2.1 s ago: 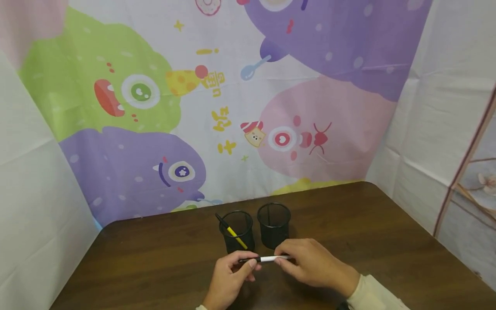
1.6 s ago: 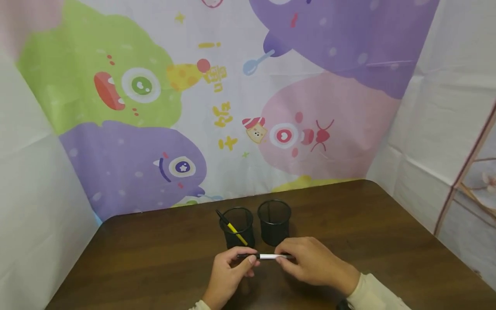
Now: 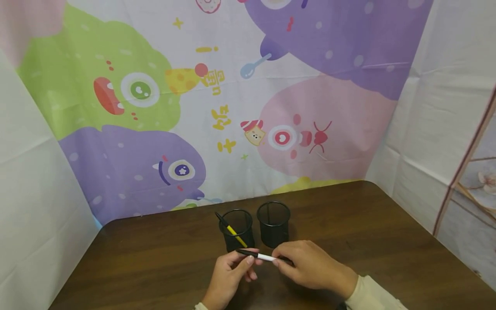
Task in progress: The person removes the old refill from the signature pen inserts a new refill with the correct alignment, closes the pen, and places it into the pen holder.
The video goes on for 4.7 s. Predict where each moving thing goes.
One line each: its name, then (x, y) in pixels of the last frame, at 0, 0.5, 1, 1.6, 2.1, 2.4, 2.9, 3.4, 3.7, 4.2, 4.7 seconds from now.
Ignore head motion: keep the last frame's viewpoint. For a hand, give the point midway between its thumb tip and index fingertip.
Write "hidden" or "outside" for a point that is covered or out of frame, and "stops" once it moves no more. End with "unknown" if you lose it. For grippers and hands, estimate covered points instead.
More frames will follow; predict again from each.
white and black pen: (265, 257) (264, 259) (263, 261) (263, 261) (262, 261) (261, 261) (258, 261) (256, 260) (257, 260) (254, 258) (250, 257)
left hand: (253, 250) (254, 250) (254, 251) (253, 250) (252, 249) (252, 249) (249, 249) (248, 246) (249, 246) (247, 243) (244, 243)

